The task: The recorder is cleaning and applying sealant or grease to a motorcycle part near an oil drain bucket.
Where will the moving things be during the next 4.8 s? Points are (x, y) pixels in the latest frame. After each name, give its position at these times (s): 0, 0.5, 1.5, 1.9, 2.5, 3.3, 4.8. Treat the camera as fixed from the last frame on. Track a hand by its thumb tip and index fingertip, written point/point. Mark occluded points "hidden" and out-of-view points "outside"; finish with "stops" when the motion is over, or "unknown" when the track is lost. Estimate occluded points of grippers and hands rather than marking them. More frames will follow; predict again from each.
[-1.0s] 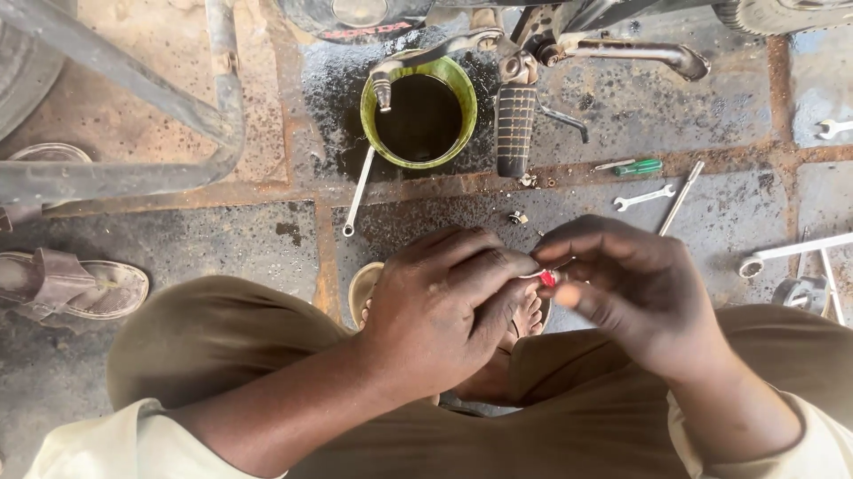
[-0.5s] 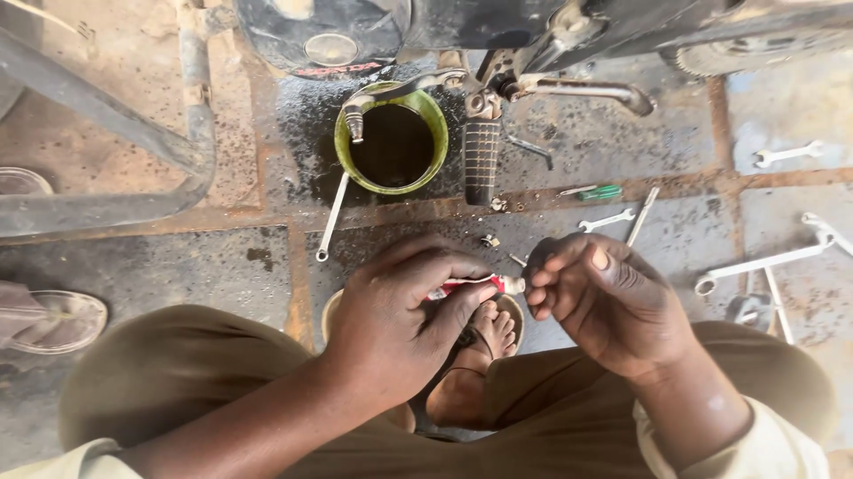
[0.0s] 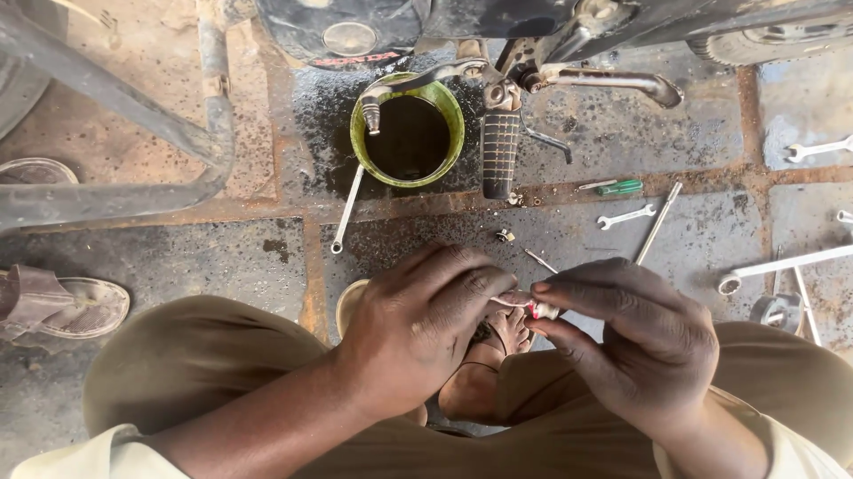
red and white sealant tube: (520, 305) (517, 314) (499, 286) (489, 274) (497, 258) (500, 264) (488, 247)
left hand: (498, 307)/(507, 281) (492, 316)/(487, 308) (476, 288)/(471, 282) (484, 285)/(477, 274) (481, 275)/(475, 255) (468, 273)/(468, 266) (460, 251)/(458, 247)
right hand: (533, 326)/(551, 286) (532, 326)/(542, 292) (513, 304)/(505, 279) (524, 285)/(518, 265) (542, 271)/(536, 250) (530, 282)/(523, 259) (542, 272)/(529, 233)

